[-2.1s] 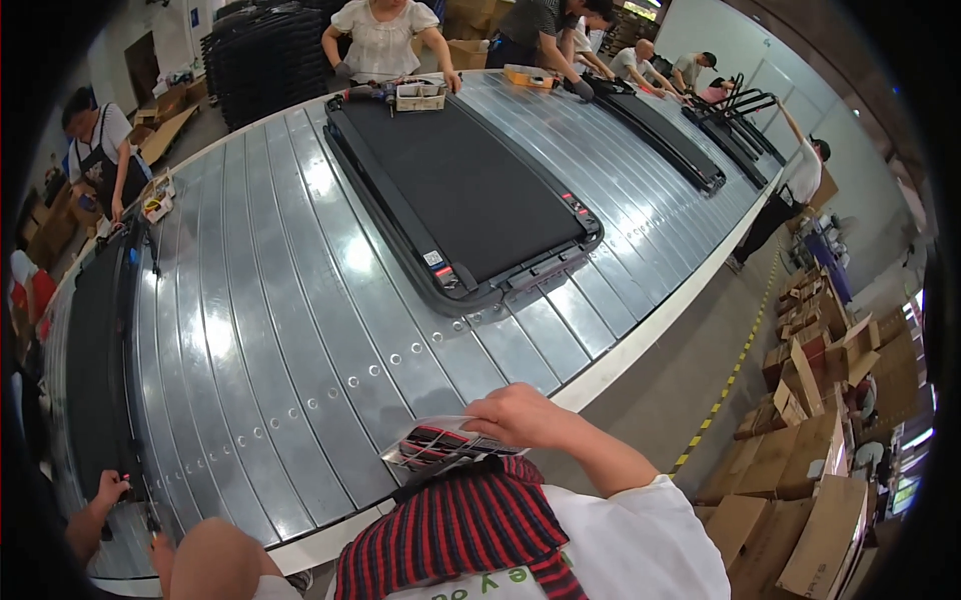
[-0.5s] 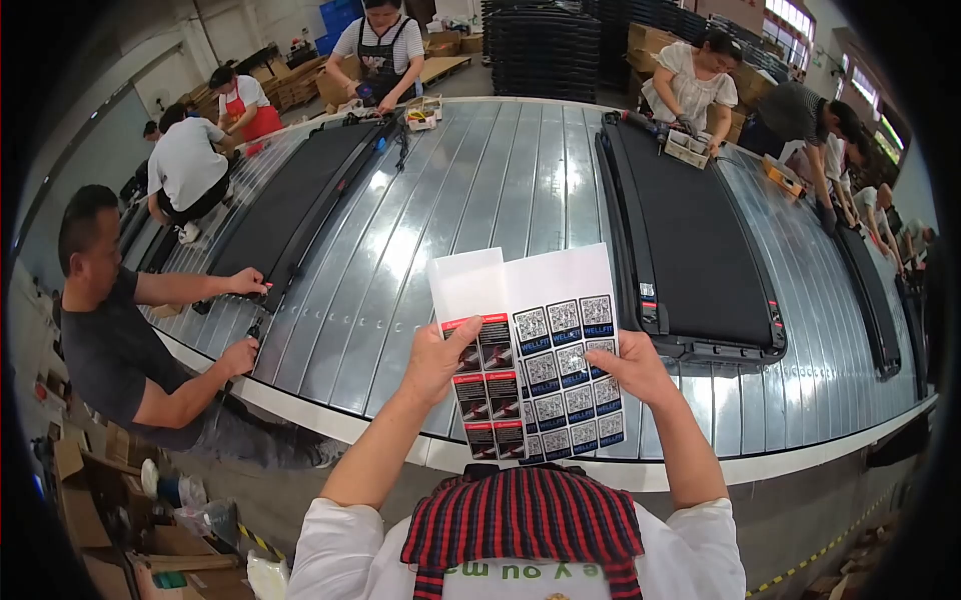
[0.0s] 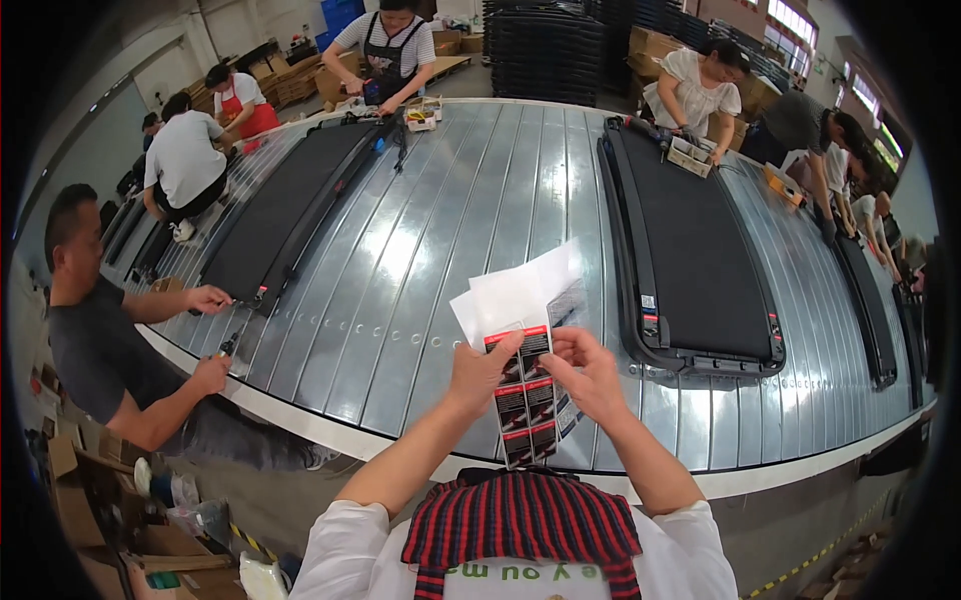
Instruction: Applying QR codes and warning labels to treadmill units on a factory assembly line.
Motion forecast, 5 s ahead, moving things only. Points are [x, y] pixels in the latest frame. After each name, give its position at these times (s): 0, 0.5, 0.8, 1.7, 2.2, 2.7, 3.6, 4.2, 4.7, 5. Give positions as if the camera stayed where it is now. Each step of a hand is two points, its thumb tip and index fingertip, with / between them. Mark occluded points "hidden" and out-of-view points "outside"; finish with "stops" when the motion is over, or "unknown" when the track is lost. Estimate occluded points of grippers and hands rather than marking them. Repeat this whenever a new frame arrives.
sheets of QR code and warning stickers: [522, 352] [501, 344] [494, 355] [481, 309] [518, 360] [546, 411] [473, 502] [542, 512] [600, 473] [551, 486]
red and black warning label: hidden hidden hidden hidden hidden [606, 414] [602, 442] [596, 468] [644, 396] [582, 408]
left hand: [516, 332]/[513, 325] [484, 318]/[485, 312] [500, 334]/[501, 331] [488, 328]/[494, 329] [537, 375]/[534, 379] [541, 393]/[536, 390] [479, 492]/[476, 479] [552, 499]/[547, 486] [585, 479]/[576, 463] [541, 491]/[532, 482]
right hand: [552, 357]/[556, 337] [534, 340]/[540, 328] [528, 323]/[530, 309] [496, 355]/[499, 352] [542, 393]/[542, 390] [630, 415]/[623, 414] [488, 539]/[477, 536] [586, 499]/[597, 461] [646, 438]/[660, 404] [591, 455]/[597, 419]

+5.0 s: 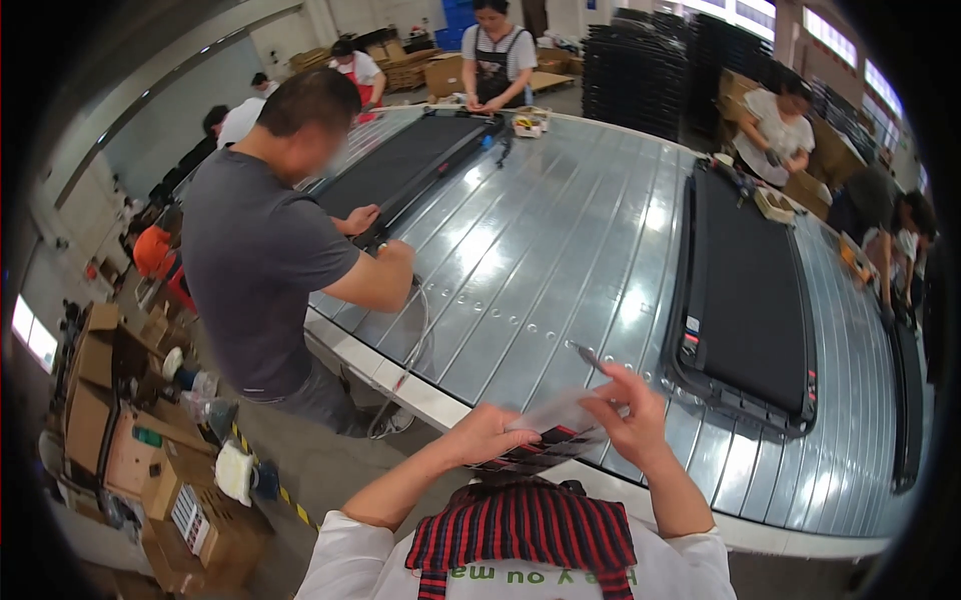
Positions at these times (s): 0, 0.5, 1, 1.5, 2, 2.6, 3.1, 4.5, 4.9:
sheets of QR code and warning stickers: [544, 432] [477, 468] [430, 481] [319, 486] [304, 436] [302, 372] [319, 339] [296, 277] [309, 269]
red and black warning label: [587, 355] [473, 437] [413, 452] [297, 467] [288, 416] [287, 355] [310, 320] [301, 253] [360, 238]
left hand: [535, 439]/[530, 434] [467, 477]/[472, 468] [415, 491]/[422, 477] [315, 500]/[315, 486] [297, 450]/[301, 438] [292, 385]/[298, 376] [308, 349]/[314, 343] [298, 286]/[304, 285] [305, 265]/[309, 265]
right hand: [586, 406]/[598, 368] [516, 458]/[482, 434] [461, 473]/[419, 451] [338, 482]/[300, 466] [319, 427]/[289, 413] [313, 365]/[292, 353] [330, 337]/[311, 319] [297, 267]/[301, 252] [357, 239]/[363, 242]

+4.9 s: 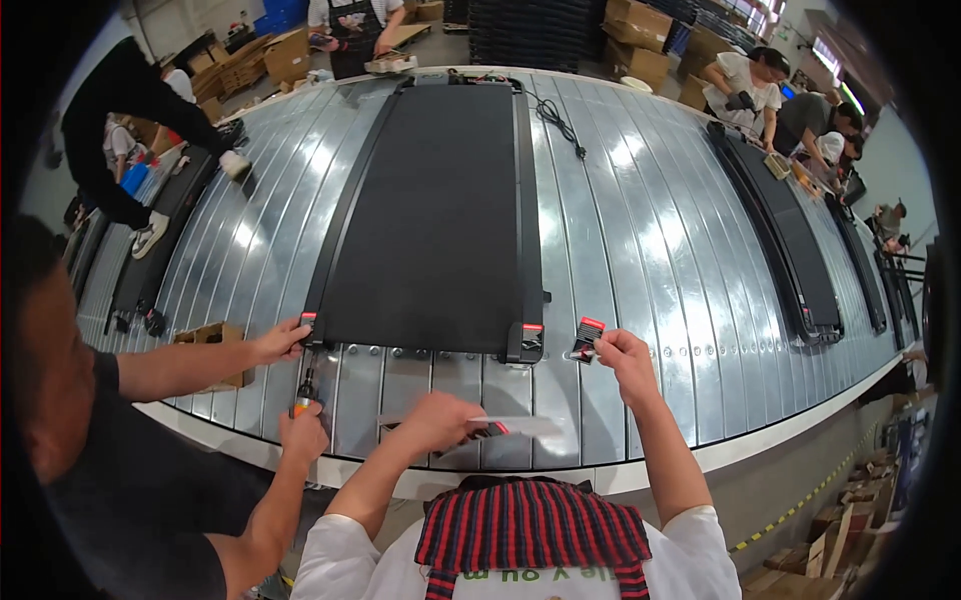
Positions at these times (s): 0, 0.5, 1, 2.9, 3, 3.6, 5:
sheets of QR code and warning stickers: [493, 427] [489, 371] [488, 374] [492, 374] [493, 375] [473, 384] [403, 490]
red and black warning label: [587, 339] [543, 316] [535, 320] [540, 318] [541, 318] [545, 319] [538, 309]
left hand: [478, 425]/[480, 421] [494, 366]/[499, 362] [501, 359]/[501, 354] [516, 357]/[512, 350] [517, 356]/[513, 349] [487, 378]/[488, 374] [381, 494]/[392, 485]
right hand: [597, 345]/[595, 344] [551, 308]/[552, 314] [541, 309]/[543, 314] [543, 313]/[551, 313] [544, 313]/[559, 305] [536, 302]/[555, 309] unknown

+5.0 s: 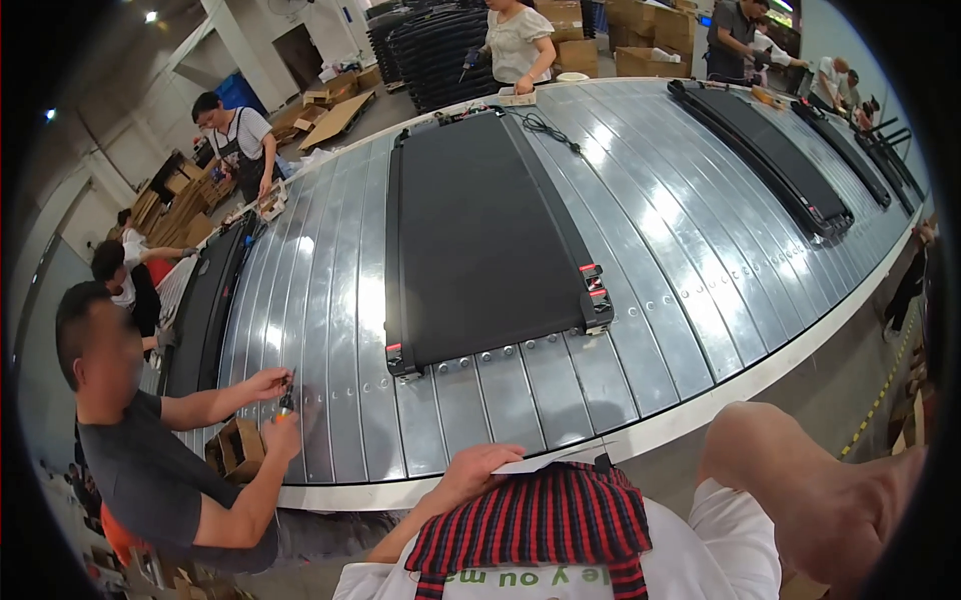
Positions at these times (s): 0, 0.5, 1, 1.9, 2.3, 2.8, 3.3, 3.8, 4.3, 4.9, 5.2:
sheets of QR code and warning stickers: [533, 462] [576, 451] [508, 353] [455, 389] [416, 376] [409, 376] [404, 389] [379, 380] [391, 378] [369, 386] [352, 392]
QR code label: hidden hidden hidden hidden hidden hidden hidden [402, 358] [355, 371] [347, 402] [335, 304]
left hand: [513, 475]/[522, 460] [550, 470]/[559, 452] [479, 382]/[471, 360] [421, 406]/[418, 390] [368, 386]/[374, 370] [400, 369]/[410, 359] [396, 379]/[406, 371] [366, 374]/[370, 361] [387, 371]/[379, 369] [371, 387]/[362, 388] [352, 390]/[346, 391]

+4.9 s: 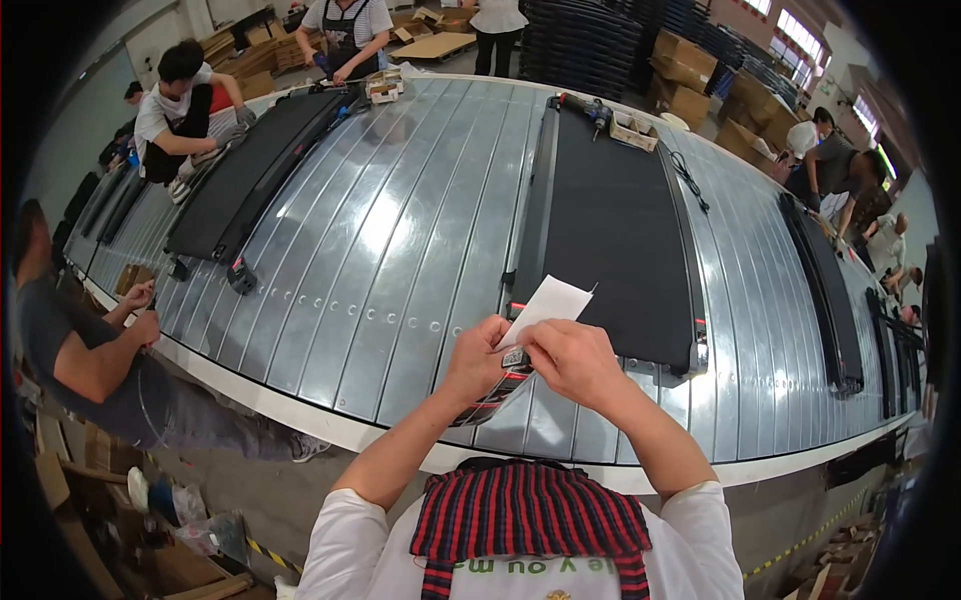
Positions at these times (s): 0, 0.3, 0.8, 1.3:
sheets of QR code and warning stickers: [522, 345] [494, 342] [477, 331] [494, 343]
QR code label: [514, 358] [581, 251] [546, 259] [528, 273]
left hand: [526, 348]/[510, 344] [498, 340]/[483, 337] [470, 340]/[467, 330] [451, 349]/[461, 324]
right hand: [533, 348]/[531, 340] [562, 320]/[581, 269] [547, 317]/[556, 267] [537, 336]/[543, 280]

